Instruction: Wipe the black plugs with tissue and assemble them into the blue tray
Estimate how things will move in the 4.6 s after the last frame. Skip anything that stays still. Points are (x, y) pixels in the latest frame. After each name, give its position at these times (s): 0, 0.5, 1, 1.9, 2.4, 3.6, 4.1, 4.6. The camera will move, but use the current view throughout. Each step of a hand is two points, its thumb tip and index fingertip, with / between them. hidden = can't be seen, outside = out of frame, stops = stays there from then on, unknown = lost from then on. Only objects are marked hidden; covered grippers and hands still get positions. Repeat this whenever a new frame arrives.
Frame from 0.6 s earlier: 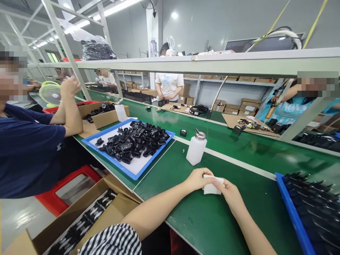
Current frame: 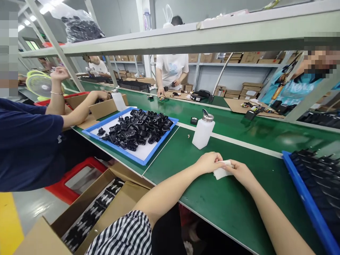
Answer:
white folded tissue: (223, 169) (221, 133) (205, 123) (241, 170) (225, 180) hidden (252, 189) (252, 189)
black adapter body with white insert: (194, 121) (194, 121) (202, 136) (222, 171) (219, 175) (223, 181) stops
left hand: (226, 165)/(221, 164) (229, 169)/(230, 170) (229, 177)/(228, 177) (220, 190)/(214, 171) (220, 186)/(217, 179) (201, 180)/(197, 162) (151, 141)/(149, 138) (190, 170)/(188, 168)
right hand: (222, 164)/(222, 166) (222, 131)/(222, 133) (207, 122)/(208, 123) (243, 171)/(241, 165) (238, 189)/(220, 177) unknown

